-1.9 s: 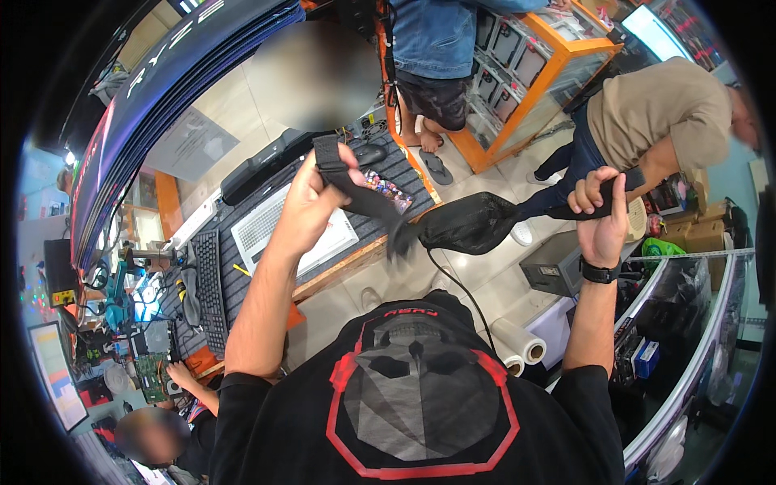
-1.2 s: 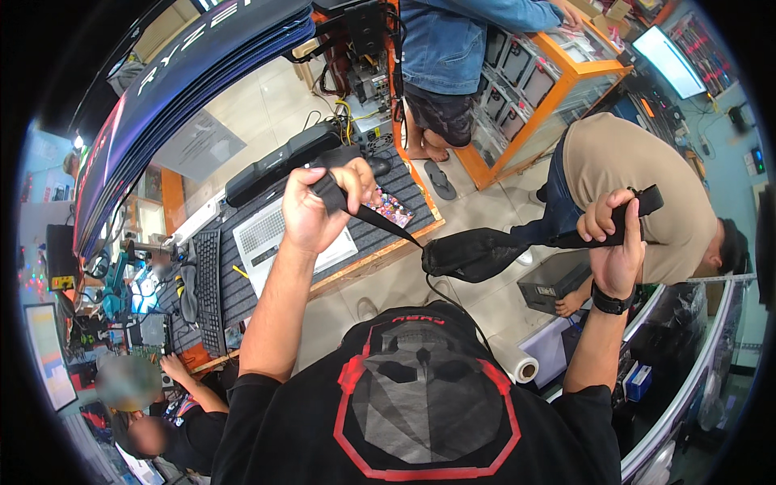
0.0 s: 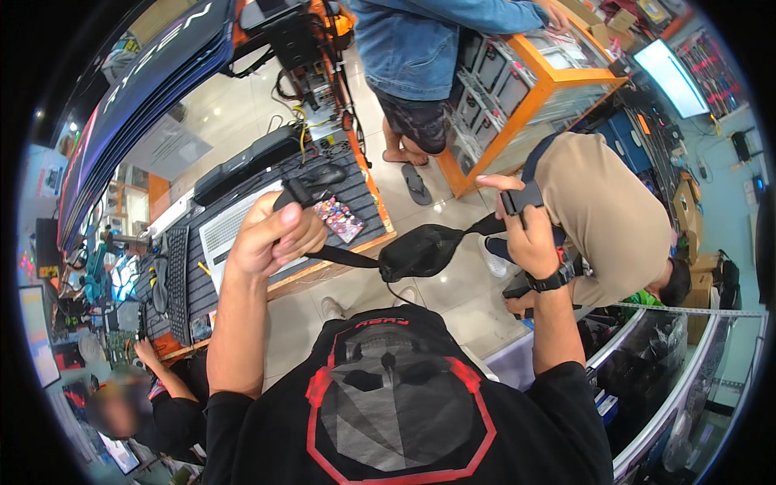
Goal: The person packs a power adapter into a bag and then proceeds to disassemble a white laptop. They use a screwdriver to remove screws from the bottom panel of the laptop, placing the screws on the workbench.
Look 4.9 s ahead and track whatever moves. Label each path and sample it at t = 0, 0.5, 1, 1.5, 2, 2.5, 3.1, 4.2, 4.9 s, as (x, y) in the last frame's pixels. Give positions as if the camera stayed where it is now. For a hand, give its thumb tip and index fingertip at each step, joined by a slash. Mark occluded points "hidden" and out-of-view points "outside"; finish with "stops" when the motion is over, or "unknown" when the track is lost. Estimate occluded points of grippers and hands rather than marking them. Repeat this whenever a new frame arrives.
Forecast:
black waist bag: (420, 252) (442, 250) (451, 226) (430, 242) (429, 271) (445, 288) hidden hidden hidden
left hand: (285, 200)/(276, 246) (239, 164)/(245, 245) (138, 149)/(154, 225) (162, 197)/(185, 274) (453, 247)/(418, 289) (282, 323)/(281, 330) (351, 441)/(358, 447) (226, 401)/(228, 406) (312, 337)/(306, 332)
right hand: (503, 206)/(484, 182) (552, 162)/(526, 160) (609, 164)/(599, 147) (584, 151)/(574, 183) (448, 235)/(456, 262) (490, 341)/(508, 351) (486, 388)/(499, 394) (594, 147)/(597, 176) (271, 301)/(296, 327)

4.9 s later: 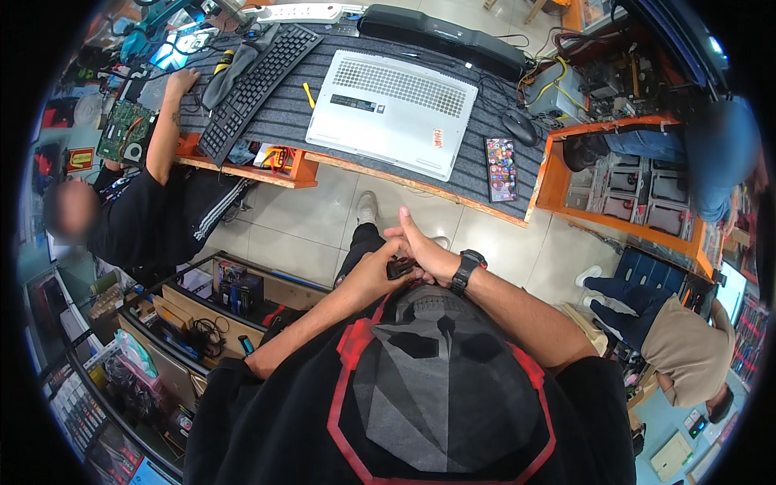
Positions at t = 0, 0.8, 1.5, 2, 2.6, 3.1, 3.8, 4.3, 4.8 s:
left hand: (418, 271)/(409, 258) (419, 288)/(424, 275) (307, 223)/(302, 239) (406, 247)/(405, 234) (406, 271)/(412, 257) (406, 273)/(415, 256) (312, 326)/(307, 321) (277, 312)/(287, 306) (274, 298)/(285, 296)
right hand: (406, 207)/(387, 238) (409, 239)/(397, 243) (536, 246)/(526, 247) (458, 246)/(454, 235) (427, 275)/(418, 252) (431, 276)/(418, 255) (476, 346)/(482, 351) (457, 298)/(467, 308) (450, 328)/(447, 335)

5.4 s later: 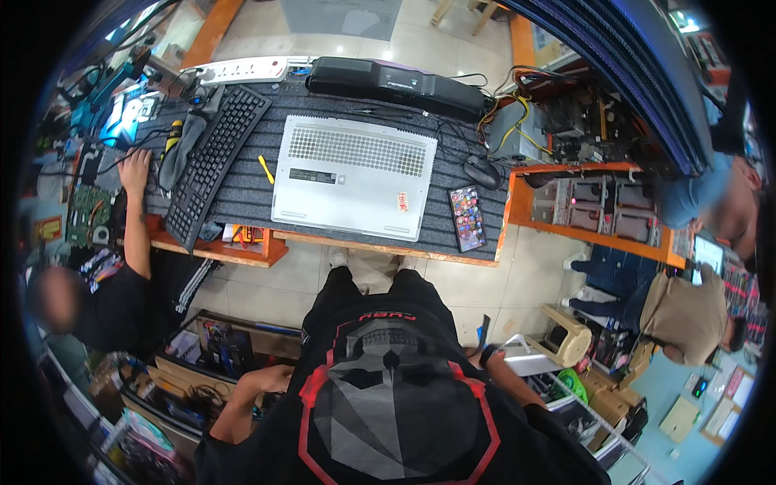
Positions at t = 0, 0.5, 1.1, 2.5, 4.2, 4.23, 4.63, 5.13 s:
smartphone in colorful patterned case: (467, 218) (459, 204) (372, 257) (296, 383) (247, 289) (245, 286) (288, 210) (356, 27)
round stool with worn seat: hidden (355, 356) (355, 356) (355, 356) (352, 357) (353, 356) (352, 331) (352, 331)
left hand: (300, 383)/(303, 381) (354, 342)/(359, 340) (334, 363)/(341, 359) (320, 483)/(320, 484) (338, 352)/(337, 352) (337, 351)/(336, 351) (313, 305)/(315, 300) (330, 325)/(329, 323)
right hand: (461, 345)/(462, 350) (451, 223)/(473, 185) (389, 246)/(370, 195) (308, 381)/(252, 328) (258, 294)/(257, 256) (255, 290)/(256, 251) (298, 227)/(318, 150) (344, 38)/(414, 9)

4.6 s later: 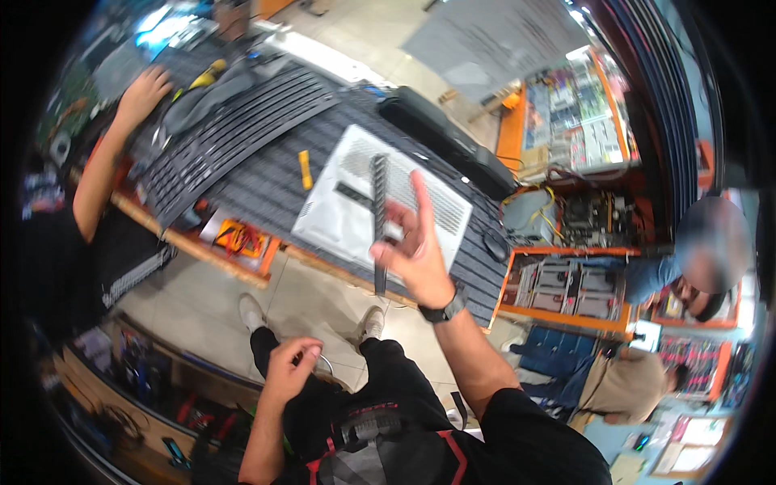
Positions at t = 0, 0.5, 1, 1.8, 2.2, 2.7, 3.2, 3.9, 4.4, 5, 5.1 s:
smartphone in colorful patterned case: (380, 224) (480, 85) (455, 73) (447, 85) stops
black screwdriver: hidden hidden hidden (444, 168) (444, 168) (444, 168) (444, 168) (444, 168) (455, 166) (472, 163) (458, 151)
round stool with worn seat: (318, 386) (318, 386) (318, 386) (330, 408) (322, 391) (322, 374) (322, 374) hidden hidden hidden hidden
left hand: (309, 349)/(310, 345) (297, 376)/(294, 374) (286, 372)/(285, 369) (319, 402)/(316, 387) (303, 386)/(302, 378) (269, 360)/(258, 363) (264, 362)/(257, 362) (348, 293)/(345, 290) (366, 192)/(362, 170) (348, 154)/(352, 127) (340, 153)/(343, 132)
right hand: (373, 248)/(420, 175) (448, 86)/(520, 95) (426, 78)/(495, 84) (486, 243)/(478, 246) (471, 263)/(466, 262) (391, 369)/(401, 378) (392, 376)/(398, 385) (489, 253)/(487, 253) (455, 169)/(455, 163) (476, 160)/(480, 152) (463, 148)/(472, 133)

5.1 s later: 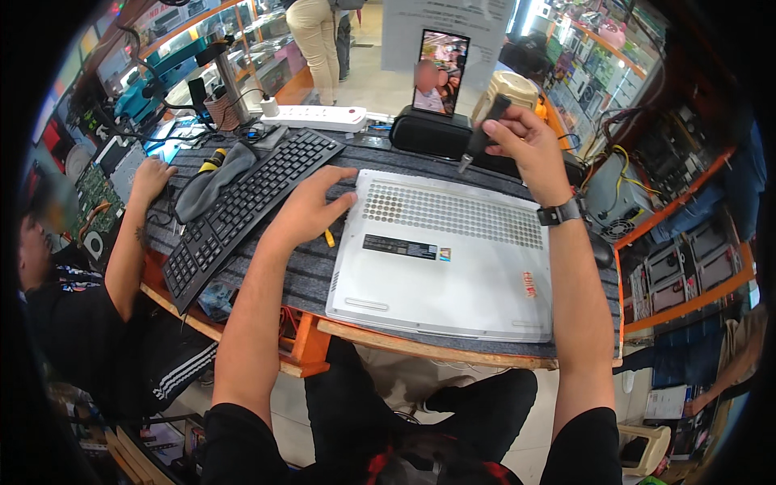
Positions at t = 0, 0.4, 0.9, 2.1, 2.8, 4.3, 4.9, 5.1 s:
black screwdriver: (484, 133) (372, 128) (561, 190) (575, 242) (574, 243) (511, 215) (379, 191) (368, 190)
left hand: (355, 198)/(352, 176) (370, 212)/(362, 179) (364, 256)/(373, 199) (355, 255)/(369, 193) (359, 253)/(371, 192) (433, 254)/(438, 231) (337, 201)/(348, 195) (332, 197)/(341, 188)
right hand: (486, 125)/(489, 109) (376, 128)/(379, 90) (569, 189)/(584, 148) (581, 233)/(588, 215) (578, 238)/(581, 225) (516, 215)/(514, 200) (375, 191)/(390, 179) (360, 191)/(375, 180)

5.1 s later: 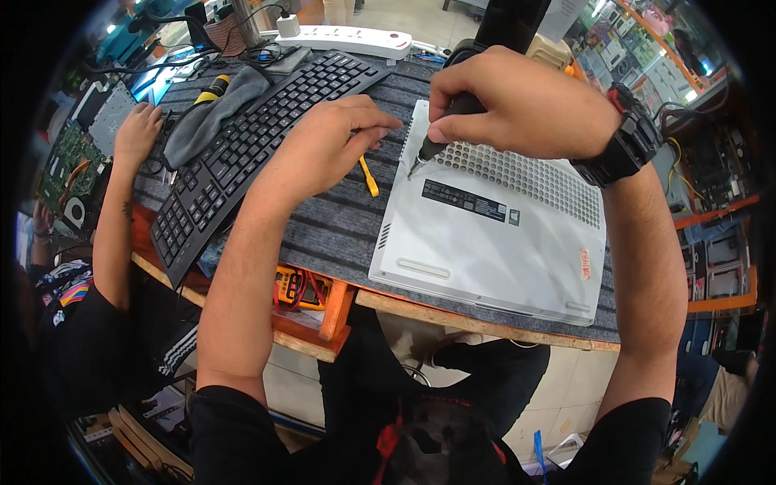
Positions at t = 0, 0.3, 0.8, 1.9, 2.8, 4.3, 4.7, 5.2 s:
black screwdriver: (443, 131) (432, 142) (435, 151) (456, 142) (446, 141) (430, 135) (485, 103) (451, 138)
left hand: (383, 133)/(393, 122) (379, 131)/(377, 126) (398, 57)/(400, 53) (442, 63)/(455, 54) (434, 37)/(434, 23) (405, 185)/(411, 167) (406, 173)/(404, 165) (383, 150)/(389, 140)
right hand: (436, 130)/(452, 119) (421, 121)/(446, 111) (456, 148)/(447, 129) (472, 161)/(493, 112) (451, 135)/(476, 101) (436, 139)/(432, 118) (492, 108)/(490, 91) (457, 143)/(457, 124)

